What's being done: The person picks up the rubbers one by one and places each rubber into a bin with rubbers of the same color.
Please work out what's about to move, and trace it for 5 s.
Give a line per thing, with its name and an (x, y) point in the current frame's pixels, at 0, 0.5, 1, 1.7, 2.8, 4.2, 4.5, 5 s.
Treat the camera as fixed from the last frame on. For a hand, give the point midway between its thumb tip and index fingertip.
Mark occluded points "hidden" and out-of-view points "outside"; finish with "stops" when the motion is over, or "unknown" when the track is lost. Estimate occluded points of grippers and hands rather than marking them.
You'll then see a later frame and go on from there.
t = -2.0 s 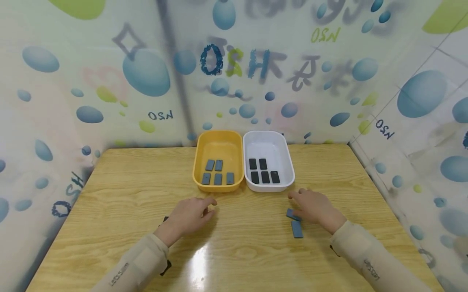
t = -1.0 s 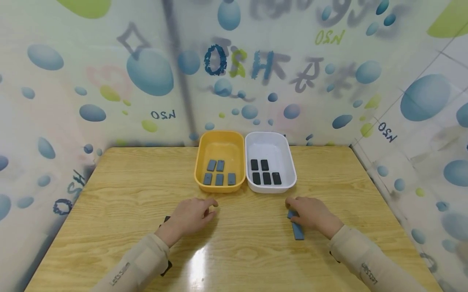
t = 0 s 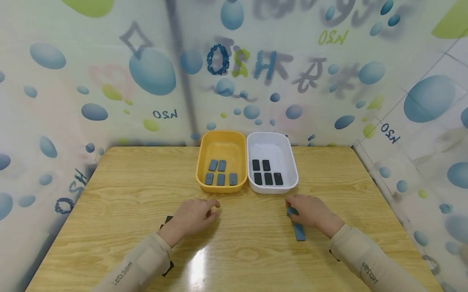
blue rectangular rubber: (292, 213) (290, 211) (284, 210) (267, 209) (246, 181) (230, 164) hidden hidden
left hand: (215, 211) (216, 213) (221, 214) stops
right hand: (286, 213) (287, 212) (282, 212) (261, 210) (239, 184) (224, 161) (226, 163) (227, 164)

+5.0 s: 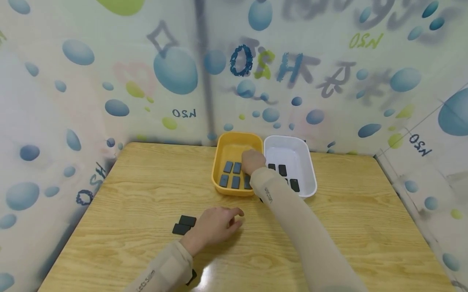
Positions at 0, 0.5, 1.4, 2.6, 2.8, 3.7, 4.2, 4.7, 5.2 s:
left hand: (239, 220) (236, 221) (238, 223) (225, 223) (221, 220) (196, 197) (185, 194) (182, 193) (181, 193)
right hand: (243, 166) (242, 165) (253, 164) (256, 211) (253, 219) (235, 227) (214, 225) (190, 224) (183, 224)

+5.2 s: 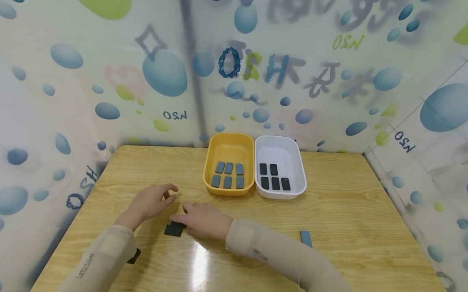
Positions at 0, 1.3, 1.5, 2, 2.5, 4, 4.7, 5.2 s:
black rectangular rubber: (178, 223) (190, 222) (198, 221) (216, 216) (235, 213) (275, 199) (287, 174) (285, 165)
left hand: (173, 194) (174, 195) (175, 196) (183, 199) (194, 204) (226, 215) (238, 218) (241, 219)
right hand: (174, 224) (186, 225) (193, 224) (212, 219) (230, 216) (269, 202) (283, 177) (281, 169)

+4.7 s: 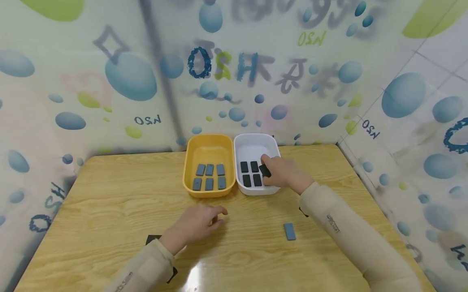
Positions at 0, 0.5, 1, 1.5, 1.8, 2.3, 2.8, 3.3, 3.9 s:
left hand: (221, 219) (223, 220) (225, 223) (226, 224) (225, 223) (224, 224) (220, 223) (211, 222) (197, 214)
right hand: (262, 174) (260, 165) (261, 166) (259, 167) (258, 167) (259, 165) (266, 166) (280, 184) (273, 209)

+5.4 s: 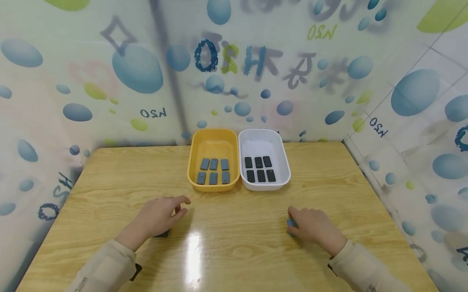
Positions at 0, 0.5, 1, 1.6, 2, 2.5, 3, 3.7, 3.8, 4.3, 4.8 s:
blue rectangular rubber: (292, 225) (291, 223) (290, 222) (286, 214) (282, 208) (272, 196) (251, 182) (233, 167) (229, 165) (215, 155) (207, 150)
left hand: (184, 208) (185, 209) (186, 210) (189, 212) (192, 214) (196, 214) (204, 215) (220, 216) (221, 216) (224, 219) (221, 221)
right hand: (286, 227) (286, 227) (285, 225) (282, 216) (277, 209) (267, 199) (246, 183) (229, 168) (226, 166) (211, 157) (203, 155)

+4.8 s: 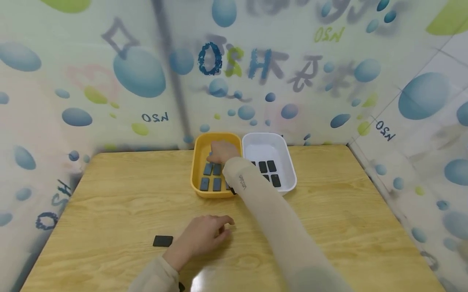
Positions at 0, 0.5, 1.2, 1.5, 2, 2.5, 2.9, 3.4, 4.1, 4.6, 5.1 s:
left hand: (226, 229) (223, 228) (221, 228) (222, 228) (216, 226) (200, 217) (186, 210) (171, 207) (160, 205) stops
right hand: (206, 159) (204, 156) (202, 156) (204, 153) (209, 158) (229, 178) (234, 192) (217, 224) (185, 245) (169, 246) (160, 245)

